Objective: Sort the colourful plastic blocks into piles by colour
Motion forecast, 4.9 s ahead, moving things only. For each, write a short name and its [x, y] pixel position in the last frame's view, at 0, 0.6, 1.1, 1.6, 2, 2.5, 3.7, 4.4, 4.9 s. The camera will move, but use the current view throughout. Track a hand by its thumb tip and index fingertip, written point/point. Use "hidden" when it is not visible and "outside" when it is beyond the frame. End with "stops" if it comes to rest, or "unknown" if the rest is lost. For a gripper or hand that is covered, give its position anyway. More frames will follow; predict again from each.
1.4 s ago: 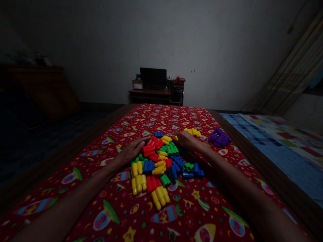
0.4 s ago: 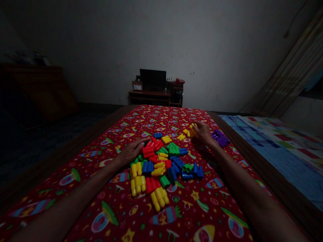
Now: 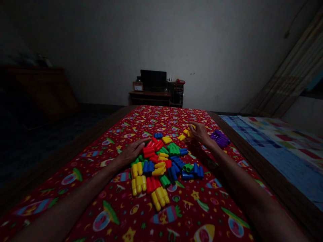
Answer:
yellow block: [167, 140] [172, 140] [194, 131] [197, 134] [197, 134] hidden hidden hidden hidden
yellow block: [163, 157] [163, 157] [163, 157] [161, 152] [169, 145] [194, 133] hidden hidden hidden
yellow block: [159, 169] [159, 169] [159, 169] [159, 169] [159, 169] [159, 169] [171, 138] [195, 126] [194, 126]
right hand: [188, 126]/[186, 123] [172, 143]/[168, 142] [194, 128]/[189, 125] [161, 161]/[158, 157] [166, 144]/[168, 144] [191, 125]/[189, 123] [169, 142]/[168, 141] [195, 126]/[196, 125] [178, 127]/[176, 130]

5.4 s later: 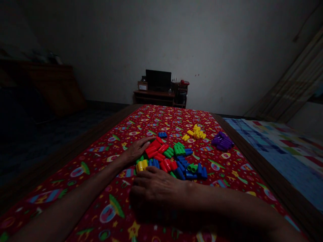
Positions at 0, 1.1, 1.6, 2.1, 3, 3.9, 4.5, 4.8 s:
wide yellow block: [164, 195] [164, 195] [164, 195] [164, 195] hidden [203, 137] stops
right hand: [139, 204]/[137, 197] [204, 133]/[201, 131] [185, 135]/[182, 135] unknown

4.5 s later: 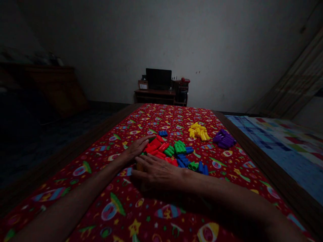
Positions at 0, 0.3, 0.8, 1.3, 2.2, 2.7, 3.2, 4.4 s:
yellow block: [141, 165] [141, 162] [201, 127] hidden hidden hidden hidden hidden
bunch of purple blocks: [224, 139] [224, 139] [224, 139] [224, 139] [224, 139] [225, 134] [222, 132] [231, 140]
heap of red, blue and green blocks: [171, 155] [171, 155] [171, 155] [171, 155] [171, 155] [171, 155] [171, 158] [162, 169]
green block: hidden hidden [145, 164] [145, 164] [145, 164] [145, 164] [145, 164] [142, 178]
left hand: [150, 141]/[155, 137] [151, 141]/[155, 137] [151, 141]/[156, 137] [151, 142]/[156, 137] [151, 142]/[155, 137] [151, 142]/[156, 136] [152, 142]/[155, 137] [171, 144]/[174, 146]
right hand: [140, 184]/[133, 176] [145, 173]/[141, 168] [200, 126]/[200, 123] [202, 139]/[198, 124] [212, 137]/[216, 123] [213, 141]/[218, 131] [214, 140]/[217, 130] [176, 149]/[173, 142]

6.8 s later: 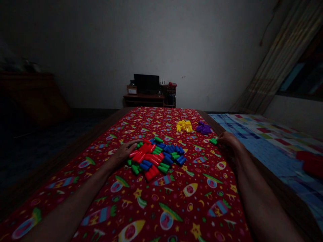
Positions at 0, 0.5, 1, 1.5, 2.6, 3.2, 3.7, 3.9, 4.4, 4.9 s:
green block: [158, 140] [157, 139] [200, 132] hidden [213, 140] [213, 140] [213, 140] [213, 140] [213, 140] hidden
small green block: [175, 156] [175, 156] [175, 156] [175, 156] hidden hidden hidden [177, 154] [176, 147] [212, 132]
right hand: [216, 139]/[218, 141] [158, 142]/[157, 139] [202, 130]/[200, 131] [196, 130]/[195, 133] [160, 157]/[160, 158] [162, 153]/[160, 146] [176, 149]/[173, 146] [180, 152]/[178, 149] [178, 150]/[179, 150] [210, 134]/[210, 132]

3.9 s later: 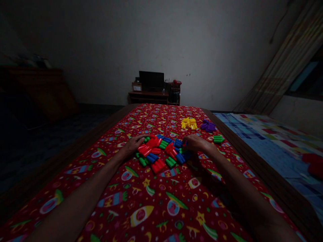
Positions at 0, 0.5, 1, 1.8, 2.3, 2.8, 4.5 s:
small green block: [182, 150] [181, 143] [217, 130] [218, 138] hidden hidden hidden
green block: [171, 162] [171, 162] [171, 162] [170, 161] [192, 125] [222, 140] hidden
right hand: [185, 148]/[183, 145] [183, 146]/[184, 146] [215, 131]/[215, 130] [173, 160]/[172, 159] [192, 129]/[190, 127] [219, 134]/[224, 136] unknown

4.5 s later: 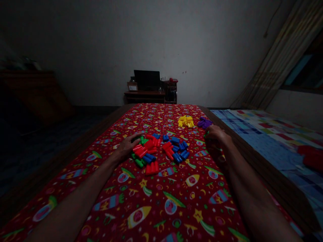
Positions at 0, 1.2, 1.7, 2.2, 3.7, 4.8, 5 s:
green block: [142, 138] [197, 129] [212, 134] hidden hidden hidden hidden
green block: [145, 142] [145, 142] [145, 142] [140, 132] [211, 131] hidden hidden
green block: [134, 156] [134, 156] [134, 156] [134, 156] [134, 153] [188, 122] [216, 124]
left hand: [142, 140]/[144, 135] [143, 137]/[144, 136] [149, 146]/[147, 139] [142, 135]/[138, 127] [135, 159]/[138, 152] [150, 151]/[148, 150] [142, 160]/[148, 153]

